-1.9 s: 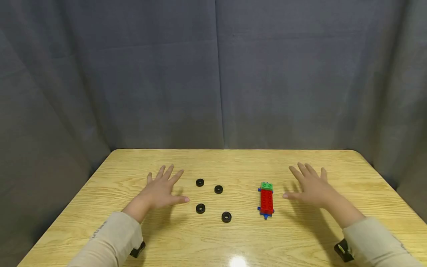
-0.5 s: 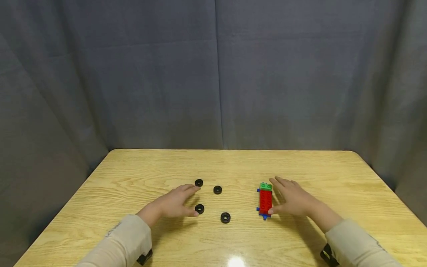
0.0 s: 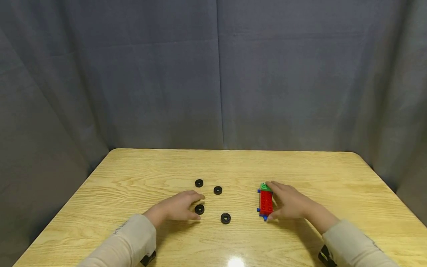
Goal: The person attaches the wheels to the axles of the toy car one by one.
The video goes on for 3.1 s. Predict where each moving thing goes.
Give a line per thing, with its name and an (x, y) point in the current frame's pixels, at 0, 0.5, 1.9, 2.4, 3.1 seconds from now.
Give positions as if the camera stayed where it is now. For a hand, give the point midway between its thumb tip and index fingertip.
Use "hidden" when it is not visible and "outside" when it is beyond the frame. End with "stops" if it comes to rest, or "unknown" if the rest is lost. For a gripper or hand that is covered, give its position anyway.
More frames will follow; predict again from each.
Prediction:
black toy wheel: (199, 209) (199, 209) (199, 208) (200, 202) (206, 197)
left hand: (205, 202) (204, 205) (204, 206) (205, 199) (210, 194)

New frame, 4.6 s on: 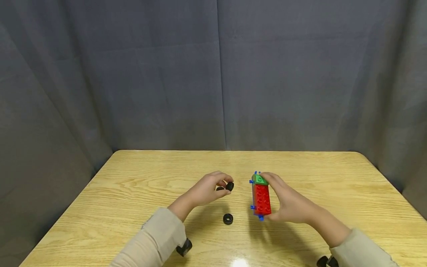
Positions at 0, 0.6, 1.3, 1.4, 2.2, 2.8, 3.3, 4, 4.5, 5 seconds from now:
red, green and blue toy car: (262, 196) (257, 198) (255, 199) (254, 199) (254, 200) (254, 199) (253, 199) stops
black toy wheel: (230, 186) (234, 184) (237, 183) stops
left hand: (231, 184) (235, 182) (238, 181) stops
right hand: (259, 192) (256, 193) (253, 195) (252, 194) (253, 195) (253, 194) (251, 194) (252, 196) (251, 197) (249, 197)

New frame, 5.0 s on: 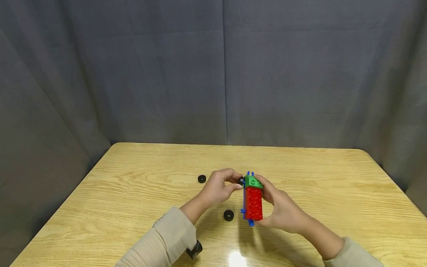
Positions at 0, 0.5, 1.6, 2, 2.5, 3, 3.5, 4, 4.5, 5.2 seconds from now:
red, green and blue toy car: (253, 199) (252, 199) (254, 196) (256, 196) (258, 198) (262, 197) (268, 196) (272, 197) (275, 197) (277, 197)
black toy wheel: (242, 181) (242, 181) (243, 178) (244, 179) (246, 181) (251, 180) (257, 180) (261, 181) (264, 181) (268, 181)
left hand: (242, 179) (243, 180) (244, 176) (245, 177) (244, 178) (239, 182) (235, 189) (233, 199) (232, 205) (231, 212)
right hand: (251, 195) (251, 195) (253, 191) (254, 192) (256, 194) (261, 192) (266, 192) (270, 192) (273, 192) (276, 191)

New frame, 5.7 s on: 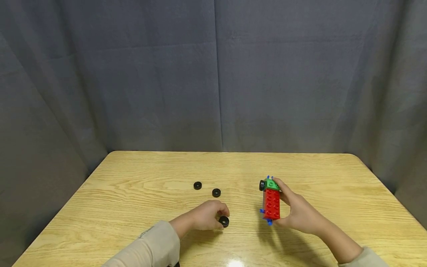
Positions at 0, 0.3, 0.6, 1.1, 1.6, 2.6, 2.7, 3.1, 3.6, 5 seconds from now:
red, green and blue toy car: (272, 200) (272, 200) (273, 200) (273, 200) (272, 199) (272, 195) (272, 195) (270, 193) (268, 192) (260, 191)
black toy wheel: (262, 185) (263, 185) (263, 185) (264, 185) (263, 184) (265, 179) (263, 180) (262, 178) (260, 176) (252, 175)
black toy wheel: (223, 221) (223, 221) (223, 222) (223, 222) (224, 222) (228, 200) (229, 199) (232, 198) (236, 198) (245, 197)
left hand: (226, 218) (226, 219) (226, 218) (225, 220) (227, 219) (231, 198) (231, 197) (235, 196) (238, 196) (246, 195)
right hand: (270, 196) (270, 195) (270, 196) (270, 196) (270, 194) (271, 191) (270, 191) (269, 189) (267, 188) (258, 187)

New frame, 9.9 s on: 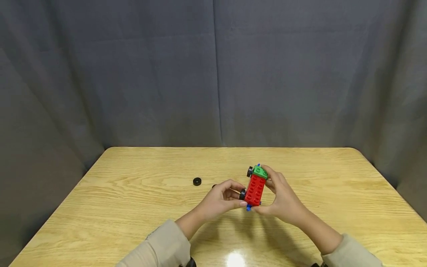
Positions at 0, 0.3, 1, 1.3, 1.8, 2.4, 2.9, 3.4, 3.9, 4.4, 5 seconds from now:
red, green and blue toy car: (256, 187) (255, 189) (252, 189) (251, 188) (252, 189) (250, 189) (249, 191) (248, 191) (249, 193) (248, 196) (247, 198)
black toy wheel: (250, 171) (250, 172) (249, 173) (250, 171) (252, 174) (254, 175) (259, 181) (263, 183) (265, 189) hidden hidden
black toy wheel: (242, 194) (242, 195) (238, 194) (237, 193) (237, 194) (234, 189) (236, 182) (239, 180) (239, 181) (242, 182) (245, 183)
left hand: (245, 192) (245, 193) (242, 189) (242, 188) (242, 189) (237, 184) (232, 180) (233, 177) stops
right hand: (254, 183) (254, 185) (258, 179) (261, 173) (262, 172) (264, 173) (261, 180) (259, 185) (257, 189) (253, 192) (252, 195)

